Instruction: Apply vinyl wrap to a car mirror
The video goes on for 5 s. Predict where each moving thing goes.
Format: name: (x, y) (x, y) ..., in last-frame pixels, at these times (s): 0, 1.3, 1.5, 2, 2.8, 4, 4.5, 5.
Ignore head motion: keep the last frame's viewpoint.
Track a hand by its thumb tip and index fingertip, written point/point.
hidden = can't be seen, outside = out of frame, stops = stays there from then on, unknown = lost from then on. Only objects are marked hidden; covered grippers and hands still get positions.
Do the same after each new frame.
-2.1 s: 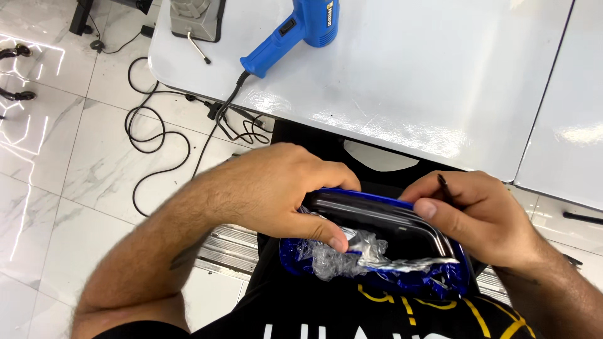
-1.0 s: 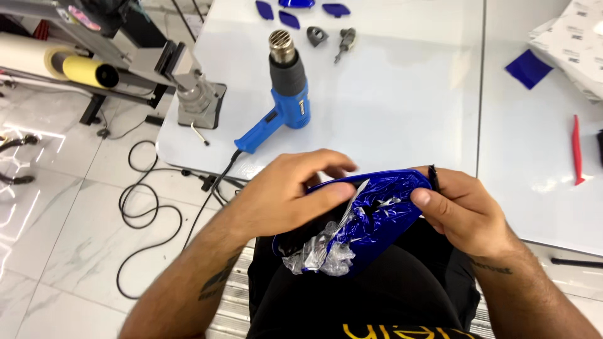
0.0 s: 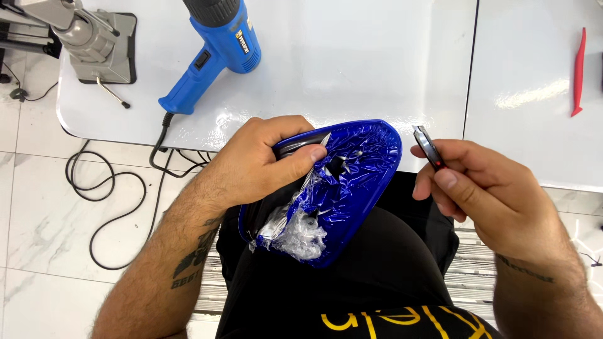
blue vinyl-wrapped car mirror cover: (320, 191) (310, 234) (307, 235) (302, 240) (304, 240) (306, 237) (305, 239) (317, 250)
black and red utility knife: (433, 158) (457, 237) (448, 233) (438, 232) (449, 230) (470, 249) (473, 250) (398, 183)
left hand: (321, 151)/(314, 162) (325, 205)/(316, 213) (328, 206)/(316, 213) (325, 210)/(320, 216) (326, 211)/(321, 214) (326, 211)/(318, 213) (324, 210)/(317, 212) (331, 213)/(316, 208)
right hand: (443, 177)/(414, 151) (430, 245)/(424, 216) (408, 230)/(401, 212) (396, 232)/(391, 215) (409, 227)/(399, 210) (426, 231)/(429, 224) (424, 234)/(430, 229) (361, 183)/(362, 185)

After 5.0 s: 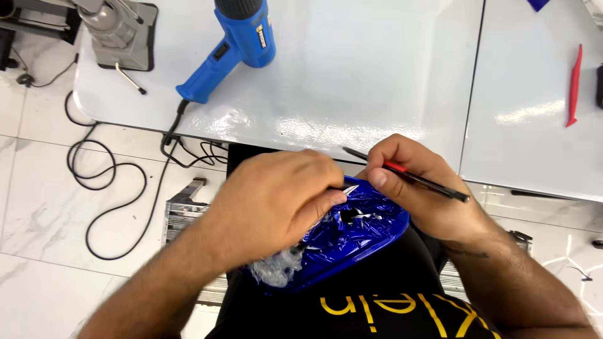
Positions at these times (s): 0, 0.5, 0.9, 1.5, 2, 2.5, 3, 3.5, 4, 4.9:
blue vinyl-wrapped car mirror cover: (328, 234) (304, 220) (304, 217) (359, 162) (341, 160) (349, 179) (339, 188) (329, 183) (344, 180) (344, 187)
black and red utility knife: (407, 174) (415, 197) (410, 194) (470, 99) (469, 79) (454, 83) (414, 107) (554, 114) (531, 168) (491, 182)
left hand: (345, 196)/(330, 191) (345, 228)/(340, 228) (355, 265)/(345, 281) (343, 157)/(323, 138) (333, 165)/(327, 117) (327, 185)/(336, 143) (348, 190)/(338, 130) (334, 133)/(365, 111) (370, 123)/(369, 123) (374, 134)/(373, 122)
right hand: (372, 173)/(372, 176) (371, 197)/(388, 193) (369, 196)/(388, 193) (408, 97)/(428, 108) (393, 90)/(432, 72) (394, 93)/(418, 72) (380, 122)/(382, 96) (552, 142)/(505, 81) (461, 166)/(475, 137) (422, 166)/(423, 141)

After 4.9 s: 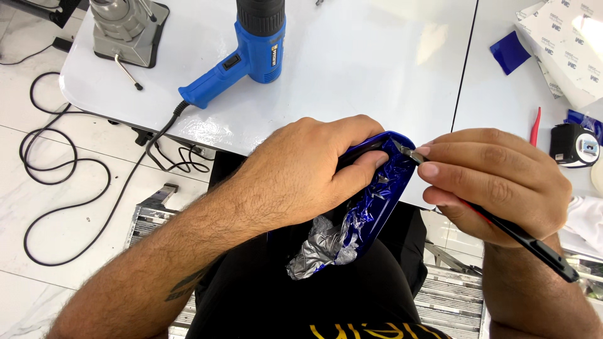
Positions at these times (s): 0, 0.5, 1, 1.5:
black and red utility knife: (485, 213) (481, 211) (475, 215) (440, 205)
left hand: (382, 159)/(379, 148) (382, 158)/(377, 149) (375, 155)/(372, 147) (362, 146)/(360, 144)
right hand: (423, 193)/(427, 171) (421, 182)/(424, 167) (426, 183)/(429, 168) (407, 173)/(413, 164)

